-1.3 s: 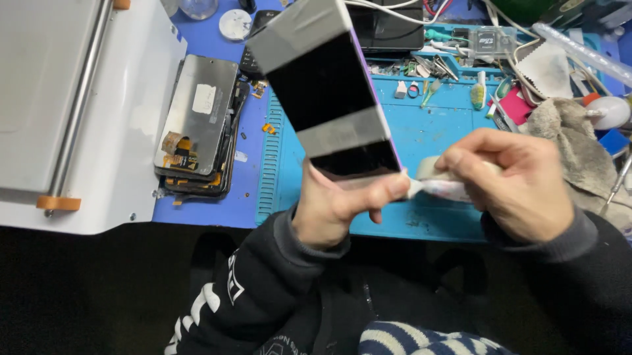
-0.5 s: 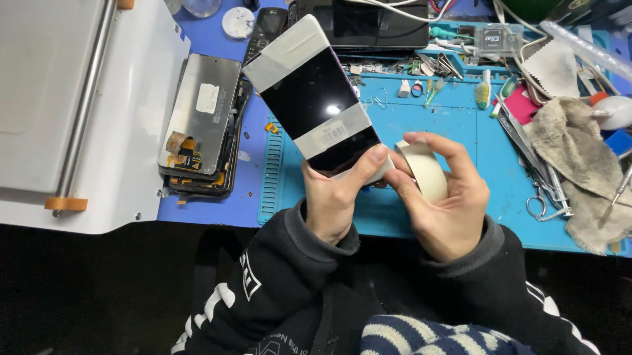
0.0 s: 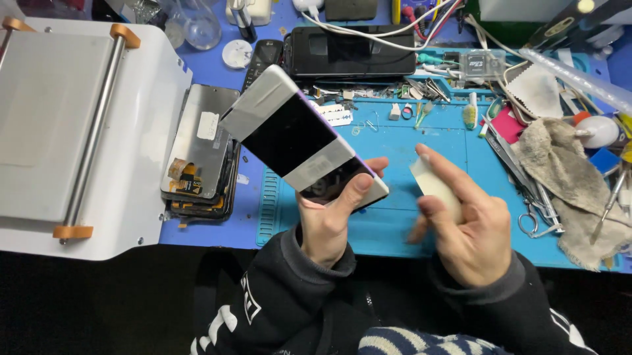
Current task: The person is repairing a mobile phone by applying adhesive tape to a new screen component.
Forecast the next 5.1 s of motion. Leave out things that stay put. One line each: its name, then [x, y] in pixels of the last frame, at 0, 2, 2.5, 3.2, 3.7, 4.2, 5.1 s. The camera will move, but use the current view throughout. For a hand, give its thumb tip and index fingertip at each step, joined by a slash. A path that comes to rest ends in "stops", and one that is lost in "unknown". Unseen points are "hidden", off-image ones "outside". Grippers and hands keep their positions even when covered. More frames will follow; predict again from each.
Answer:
taped purple smartphone: [306, 141] [339, 142] [351, 141] [357, 143] [351, 142] [363, 150] [345, 139]
left hand: [368, 178]/[370, 166] [379, 178]/[384, 164] [392, 184]/[396, 172] [390, 178]/[395, 168] [362, 131]/[349, 111] [377, 138]/[352, 112] [356, 126]/[335, 109]

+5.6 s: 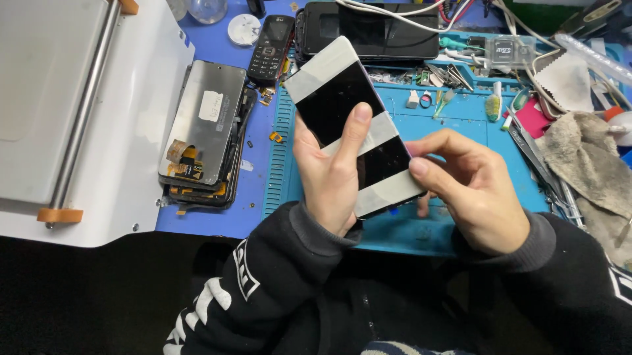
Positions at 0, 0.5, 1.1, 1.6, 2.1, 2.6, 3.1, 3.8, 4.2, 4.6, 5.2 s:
taped purple smartphone: [354, 128] [354, 125] [375, 138] [383, 144] [373, 135] [367, 131] [359, 129] [367, 134] [369, 135] [363, 131] [360, 132]
left hand: [366, 110]/[343, 85] [366, 108]/[340, 82] [386, 121]/[360, 93] [390, 124]/[363, 94] [383, 118]/[355, 87] [378, 114]/[352, 86] [371, 113]/[345, 85] [379, 120]/[353, 96] [381, 121]/[354, 94] [376, 119]/[348, 93] [371, 117]/[344, 89]
right hand: [412, 154]/[411, 159] [414, 152]/[414, 157] [419, 138]/[432, 161] [426, 143]/[438, 170] [418, 142]/[432, 165] [422, 145]/[431, 163] [419, 157]/[419, 159] [419, 154]/[425, 162] [421, 153]/[428, 164] [430, 155]/[426, 163] [420, 160]/[419, 161]

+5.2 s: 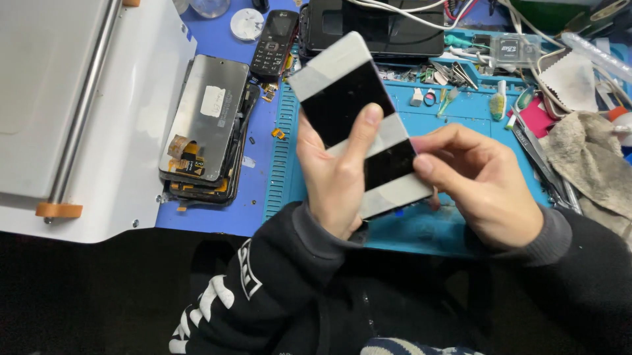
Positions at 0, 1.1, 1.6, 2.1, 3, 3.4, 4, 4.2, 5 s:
taped purple smartphone: [361, 126] [356, 124] [358, 127] [377, 139] [370, 134] [365, 131] [384, 155] [383, 169] [392, 180]
left hand: [373, 111]/[346, 82] [366, 105]/[340, 75] [372, 110]/[340, 76] [387, 118]/[359, 82] [383, 116]/[352, 81] [376, 112]/[349, 82] [372, 112]/[351, 86] [363, 107]/[347, 106] [387, 120]/[363, 131]
right hand: [421, 156]/[421, 157] [412, 151]/[412, 148] [419, 155]/[421, 158] [428, 152]/[432, 165] [417, 152]/[420, 157] [407, 158]/[414, 157] [421, 154]/[412, 136] [415, 155]/[412, 153] [415, 125]/[415, 149]

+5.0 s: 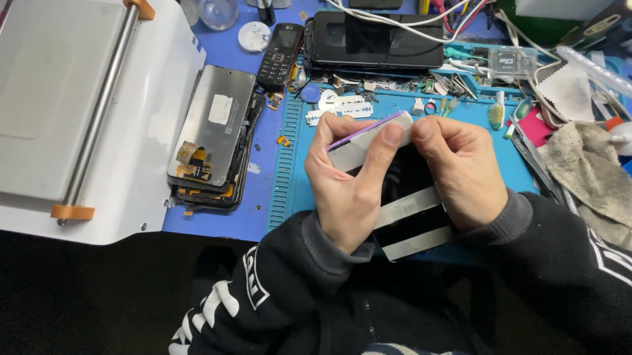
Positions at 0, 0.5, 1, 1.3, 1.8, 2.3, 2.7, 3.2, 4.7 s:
taped purple smartphone: [395, 187] [398, 189] [381, 178] [396, 190] [389, 186] [392, 183] [374, 169] [376, 165] [373, 169]
left hand: [390, 130]/[367, 140] [395, 129]/[375, 132] [374, 121]/[357, 127] [386, 130]/[367, 135] [380, 125]/[362, 130] [391, 132]/[368, 141] [385, 126]/[362, 129] [387, 121]/[362, 127] [383, 120]/[359, 123]
right hand: [417, 135]/[418, 157] [417, 134]/[417, 154] [412, 140]/[418, 159] [422, 147]/[424, 167] [415, 145]/[422, 163] [415, 138]/[423, 160] [428, 138]/[413, 149] [417, 146]/[412, 145] [417, 178]/[407, 154]

